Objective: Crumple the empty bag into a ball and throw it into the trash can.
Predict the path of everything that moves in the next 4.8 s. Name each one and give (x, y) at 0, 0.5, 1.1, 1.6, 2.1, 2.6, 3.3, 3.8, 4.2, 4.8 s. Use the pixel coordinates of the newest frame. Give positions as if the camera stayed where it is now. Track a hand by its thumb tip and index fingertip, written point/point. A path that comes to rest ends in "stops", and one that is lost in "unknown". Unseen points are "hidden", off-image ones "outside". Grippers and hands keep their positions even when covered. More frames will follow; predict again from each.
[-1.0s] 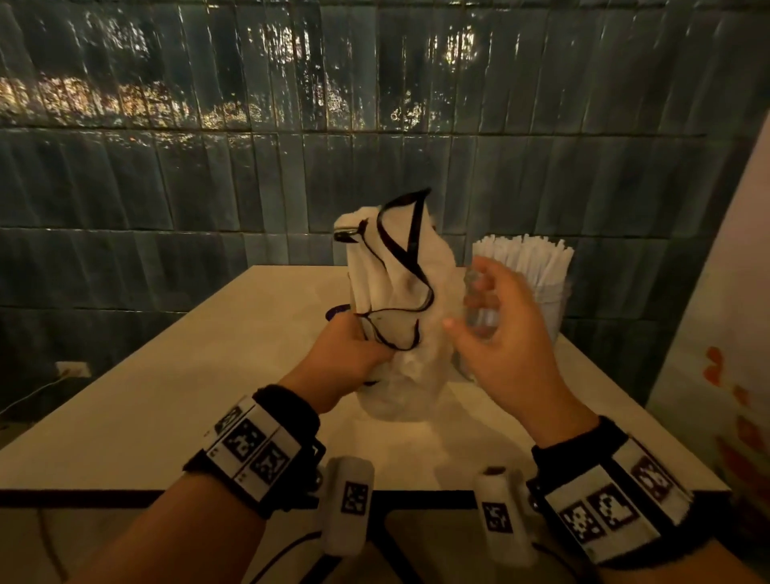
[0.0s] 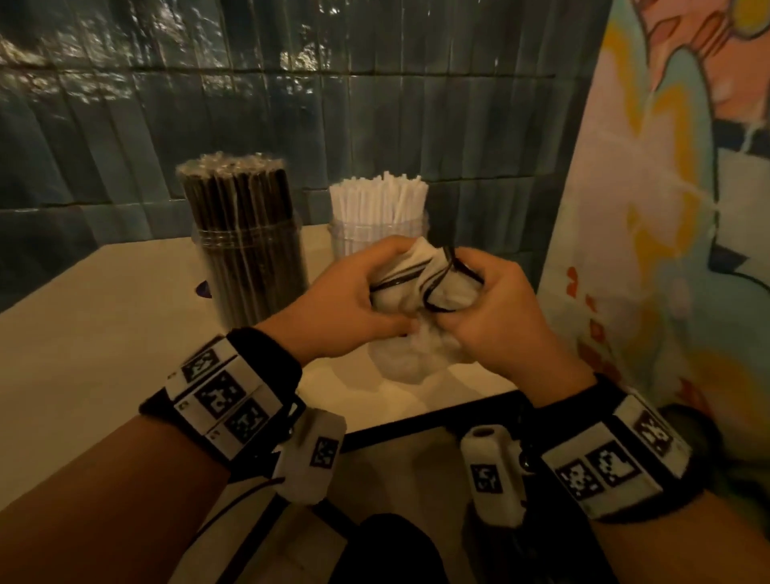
white plastic bag with black trim: (421, 301) (603, 371) (671, 488) (616, 520) (601, 538) (631, 548) hidden hidden hidden hidden
clear jar of black straws: (247, 244) (247, 244) (247, 244) (247, 244) (247, 244) (247, 244) (247, 244) (247, 244) (258, 253) (249, 229)
clear jar of white straws: (378, 229) (378, 229) (378, 229) (378, 229) (378, 229) (378, 229) (378, 229) (378, 229) (365, 252) (330, 227)
left hand: (421, 322)/(431, 252) (558, 370)/(584, 352) (638, 528)/(666, 484) (568, 562)/(607, 524) (575, 560)/(608, 522) (631, 507)/(649, 446) (490, 355)/(496, 279) (296, 259)/(262, 153) (274, 259)/(254, 163) (247, 232)/(235, 157)
right hand: (415, 304)/(422, 274) (594, 384)/(589, 341) (663, 485)/(661, 484) (604, 552)/(617, 530) (571, 548)/(581, 500) (630, 489)/(618, 452) (474, 349)/(457, 304) (351, 265)/(362, 168) (364, 255)/(341, 176) (341, 224)/(320, 168)

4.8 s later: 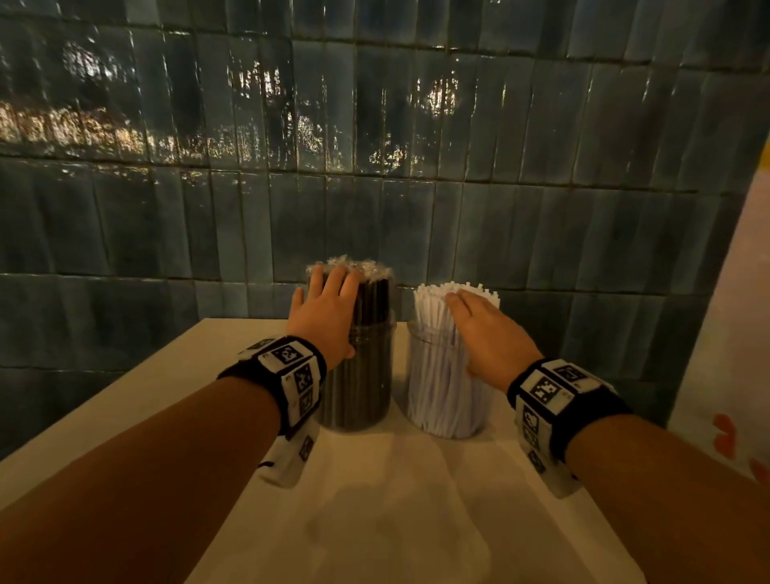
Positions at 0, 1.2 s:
clear jar of black straws: (354, 347) (342, 313)
clear jar of white straws: (450, 360) (415, 326)
left hand: (353, 353)/(356, 271) (343, 319)/(345, 256)
right hand: (462, 357)/(447, 291) (419, 316)/(409, 270)

